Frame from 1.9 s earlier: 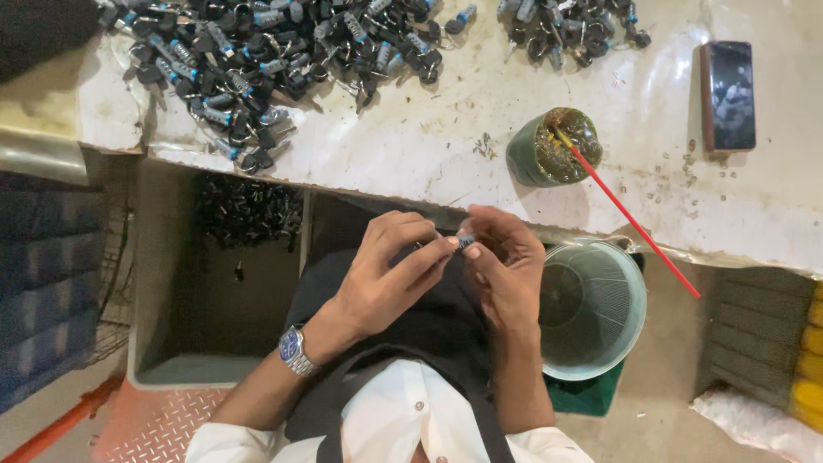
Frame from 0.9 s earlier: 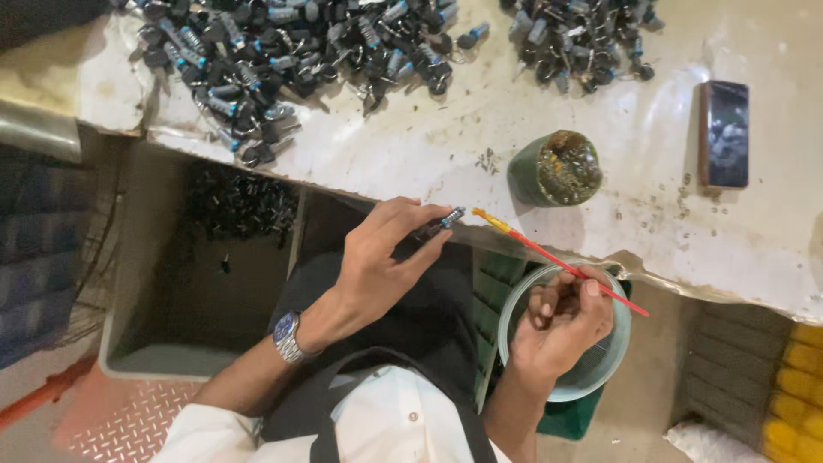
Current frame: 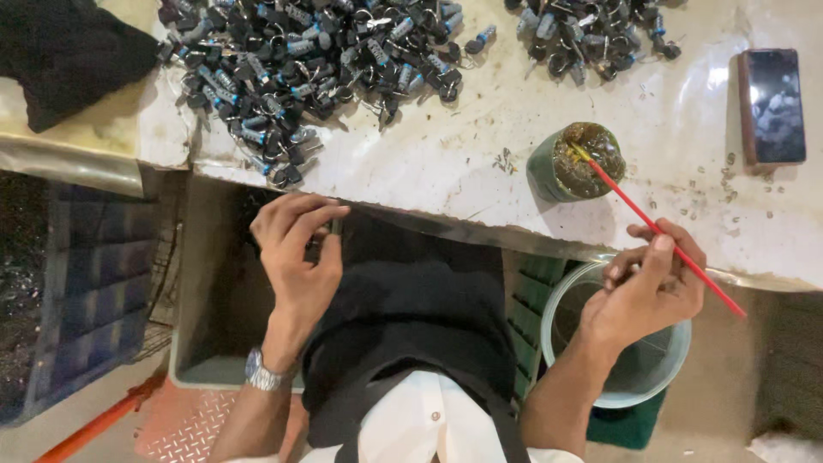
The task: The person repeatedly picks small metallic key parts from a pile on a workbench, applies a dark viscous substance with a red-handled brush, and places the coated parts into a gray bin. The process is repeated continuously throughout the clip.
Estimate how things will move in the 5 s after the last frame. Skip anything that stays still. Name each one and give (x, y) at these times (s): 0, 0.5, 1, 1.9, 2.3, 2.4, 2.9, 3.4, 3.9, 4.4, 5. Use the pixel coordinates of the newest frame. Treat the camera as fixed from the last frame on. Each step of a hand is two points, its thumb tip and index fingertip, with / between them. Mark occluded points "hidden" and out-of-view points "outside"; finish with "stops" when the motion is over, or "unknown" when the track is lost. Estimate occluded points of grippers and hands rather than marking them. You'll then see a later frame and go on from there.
red-handled brush: (658, 231) (658, 228) (658, 228) (658, 228) (658, 228) (658, 228) (658, 228) (659, 250) (616, 257) (659, 231) (589, 171)
lock cylinder with black key: hidden hidden hidden (449, 211) (471, 253) (471, 252) (484, 262) (457, 221) (458, 220) hidden hidden
left hand: (336, 225)/(345, 205) (392, 165)/(384, 154) (392, 140)/(383, 123) (444, 222)/(441, 197) (457, 247)/(470, 270) (457, 250)/(471, 266) (476, 272)/(483, 250) (460, 235)/(455, 208) (459, 232)/(454, 206) (351, 228)/(345, 197) (286, 230)/(288, 208)
right hand: (668, 244)/(663, 235) (462, 206)/(475, 172) (451, 183)/(457, 159) (492, 246)/(500, 237) (485, 257)/(498, 249) (486, 258)/(497, 251) (505, 263)/(516, 245) (683, 264)/(670, 254) (629, 275)/(622, 266) (659, 227)/(660, 216) (461, 192)/(471, 161)

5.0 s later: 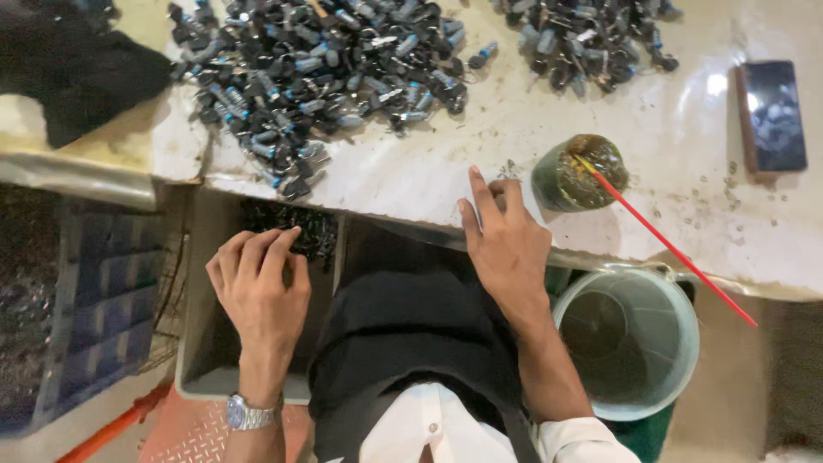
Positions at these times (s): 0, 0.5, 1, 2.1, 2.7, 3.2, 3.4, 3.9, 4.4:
lock cylinder with black key: hidden hidden hidden (476, 189) (473, 217) (474, 232) (463, 252) (461, 221) (481, 247)
left hand: (296, 245)/(298, 223) (345, 186)/(340, 160) (330, 188)/(322, 151) (468, 201)/(479, 173) (474, 227)/(472, 208) (460, 246)/(463, 228) (456, 267)/(452, 254) (474, 229)/(458, 218) (474, 263)/(471, 238)
right hand: (466, 206)/(476, 175) (485, 194)/(487, 188) (479, 181)/(482, 181) (488, 184)/(493, 175) (494, 212)/(498, 200) (496, 218)/(499, 210) (487, 233)/(488, 226) (496, 239)/(504, 232) (497, 254)/(503, 247)

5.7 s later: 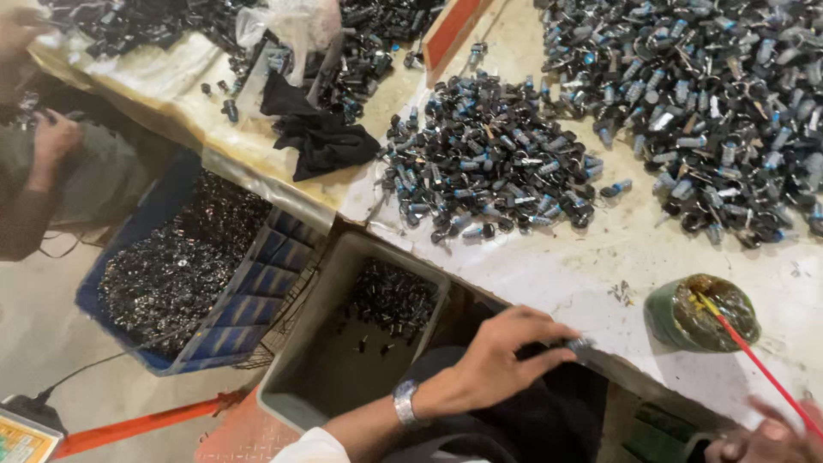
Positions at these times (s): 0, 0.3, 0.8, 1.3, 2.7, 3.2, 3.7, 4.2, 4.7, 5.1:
red-handled brush: (759, 367) (816, 422) (742, 430) (789, 392) hidden hidden hidden (801, 432) outside (723, 429)
lock cylinder with black key: (574, 343) (558, 327) (567, 341) hidden hidden hidden hidden hidden hidden hidden
lock cylinder with black key: hidden hidden hidden hidden hidden (534, 338) (550, 348) (569, 360) (567, 330) (567, 331)
left hand: (571, 362)/(579, 337) (562, 342)/(561, 319) (559, 351)/(559, 327) (447, 302)/(452, 282) (548, 342)/(553, 319) (545, 350)/(550, 320) (555, 363)/(561, 341) (563, 376)/(569, 351) (567, 344)/(565, 320) (568, 345)/(566, 321)
right hand: (752, 372)/(764, 370) outside outside/(770, 462) (819, 434)/outside unknown

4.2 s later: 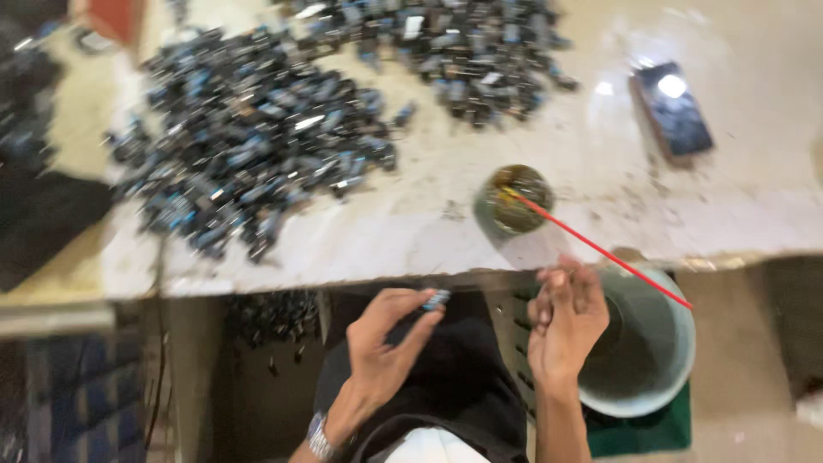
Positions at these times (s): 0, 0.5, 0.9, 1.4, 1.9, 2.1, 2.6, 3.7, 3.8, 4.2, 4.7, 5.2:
red-handled brush: (599, 250) (612, 280) (558, 280) (632, 264) (595, 245) (595, 245) (595, 245) (595, 245) (595, 245) (635, 267) (575, 274) (598, 240)
lock cylinder with black key: (435, 300) (419, 278) (419, 280) hidden hidden hidden hidden hidden hidden hidden hidden hidden
lock cylinder with black key: hidden hidden hidden hidden hidden (305, 265) (400, 284) (451, 323) (443, 326) (417, 281) (423, 279) hidden
left hand: (437, 315)/(430, 292) (425, 288)/(412, 272) (426, 290)/(412, 273) (306, 321)/(299, 304) (352, 221)/(348, 205) (312, 262)/(310, 246) (402, 297)/(391, 274) (442, 342)/(435, 324) (438, 338)/(431, 314) (416, 292)/(408, 269) (415, 296)/(403, 275) (372, 201)/(347, 187)
right hand: (552, 278)/(560, 271) (648, 295)/(639, 289) (599, 290)/(591, 288) (650, 275)/(645, 273) (428, 255)/(436, 223) (408, 236)/(419, 199) (422, 307)/(422, 288) (456, 329)/(475, 316) (483, 307)/(500, 297) (647, 273)/(639, 264) (622, 282)/(608, 284) (515, 264)/(515, 255)

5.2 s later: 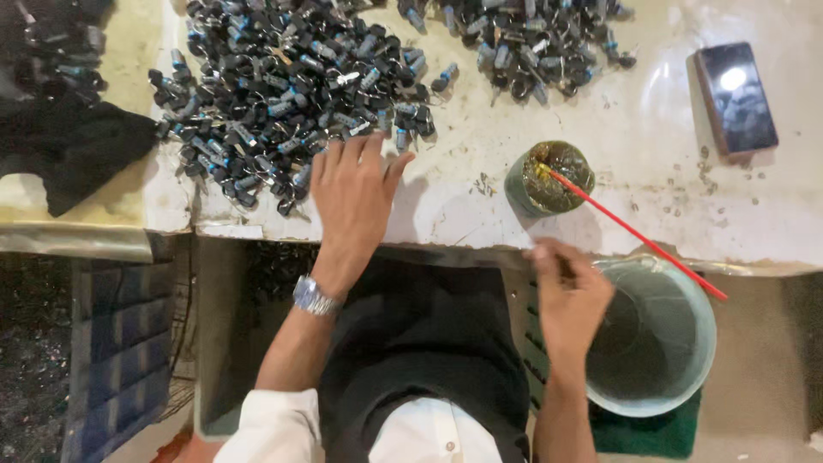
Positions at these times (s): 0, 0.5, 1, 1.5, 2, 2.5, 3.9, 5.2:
red-handled brush: (630, 230) (630, 230) (630, 230) (630, 230) (630, 230) (575, 276) (624, 223) (624, 223)
lock cylinder with black key: hidden (301, 196) (438, 251) (460, 277) (459, 269) (458, 250) hidden hidden
lock cylinder with black key: hidden hidden hidden hidden hidden hidden (286, 318) (421, 261)
left hand: (404, 167)/(380, 150) (304, 198)/(301, 184) (436, 265)/(428, 239) (461, 289)/(452, 266) (458, 286)/(453, 256) (456, 265)/(448, 241) (293, 332)/(278, 303) (418, 248)/(414, 225)
right hand: (541, 246)/(542, 237) (418, 200)/(430, 162) (472, 262)/(478, 253) (475, 277)/(482, 271) (604, 248)/(613, 233) (620, 284)/(604, 277) (413, 240)/(423, 198) (465, 293)/(472, 282)

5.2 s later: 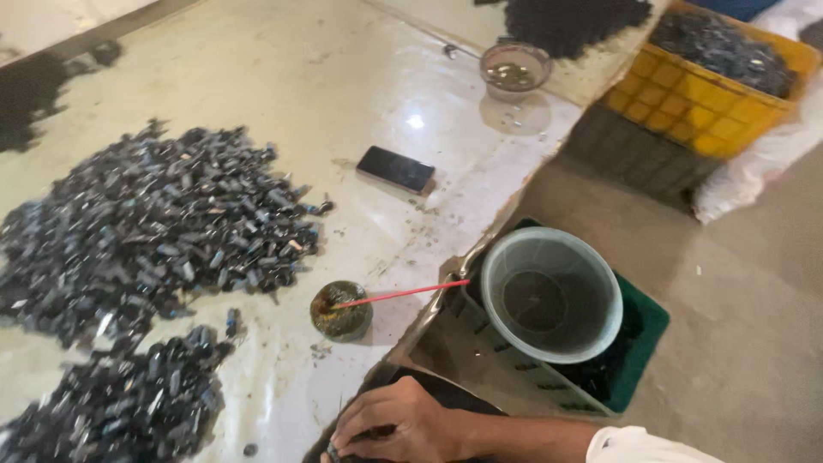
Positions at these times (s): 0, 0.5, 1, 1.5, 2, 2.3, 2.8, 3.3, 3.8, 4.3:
red-handled brush: (397, 295) (397, 295) (406, 307) (413, 320) (419, 250) (410, 273) stops
lock cylinder with black key: (336, 451) (326, 439) (316, 424) (305, 409) outside hidden hidden hidden hidden hidden
lock cylinder with black key: hidden hidden hidden hidden hidden hidden outside (265, 433) (349, 390) (293, 407)
right hand: (351, 452)/(344, 442) (407, 382)/(405, 361) (441, 318)/(444, 314) (446, 295)/(438, 298) (441, 242)/(443, 243) (406, 298)/(406, 303) (318, 383)/(308, 353) (331, 340)/(327, 336) (343, 359)/(337, 360) (359, 342)/(360, 339)

